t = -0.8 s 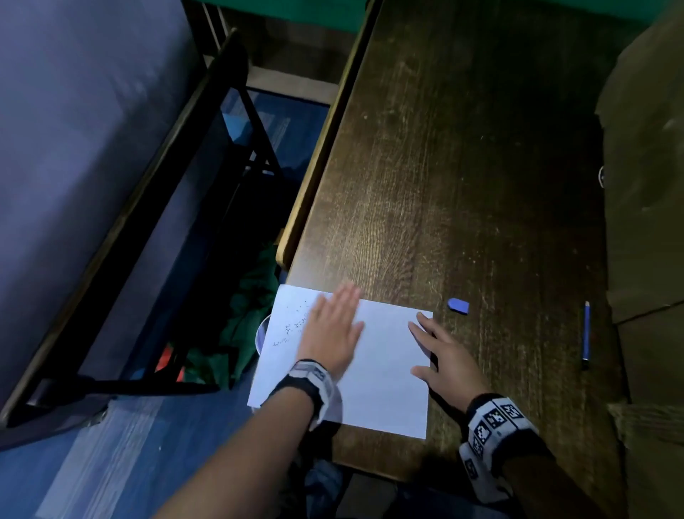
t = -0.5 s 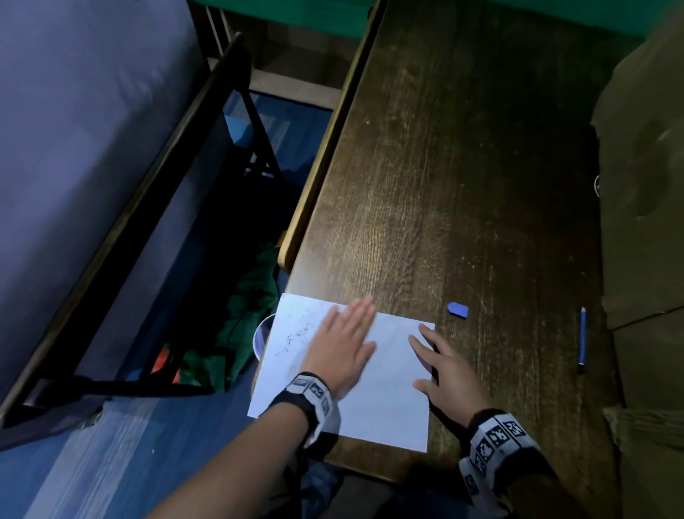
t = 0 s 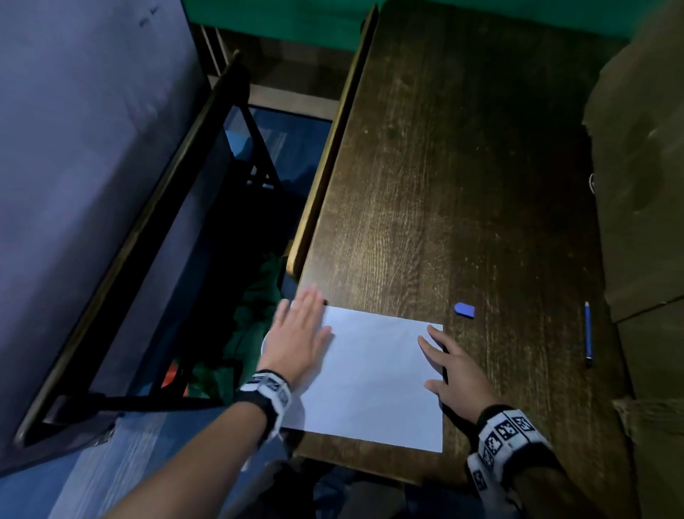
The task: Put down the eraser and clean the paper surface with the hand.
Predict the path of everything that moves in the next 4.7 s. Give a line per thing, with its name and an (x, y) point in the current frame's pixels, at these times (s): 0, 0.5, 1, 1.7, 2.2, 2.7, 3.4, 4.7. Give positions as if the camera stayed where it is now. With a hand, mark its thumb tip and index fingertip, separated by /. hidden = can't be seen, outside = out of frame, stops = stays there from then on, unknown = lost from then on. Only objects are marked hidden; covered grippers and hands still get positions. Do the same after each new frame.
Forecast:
white sheet of paper: (357, 376) (357, 375) (357, 371) (360, 376) (373, 384) (361, 377) stops
left hand: (325, 325)/(317, 293) (317, 323)/(309, 291) (306, 317)/(297, 286) (384, 349)/(384, 312) (348, 325)/(338, 294) (290, 320)/(276, 293) (310, 311)/(303, 284) (353, 333)/(349, 303)
right hand: (430, 384)/(421, 337) (432, 386)/(421, 340) (427, 384)/(420, 337) (430, 394)/(428, 346) (447, 401)/(440, 351) (436, 398)/(430, 348) (429, 381)/(438, 323) (429, 385)/(431, 329)

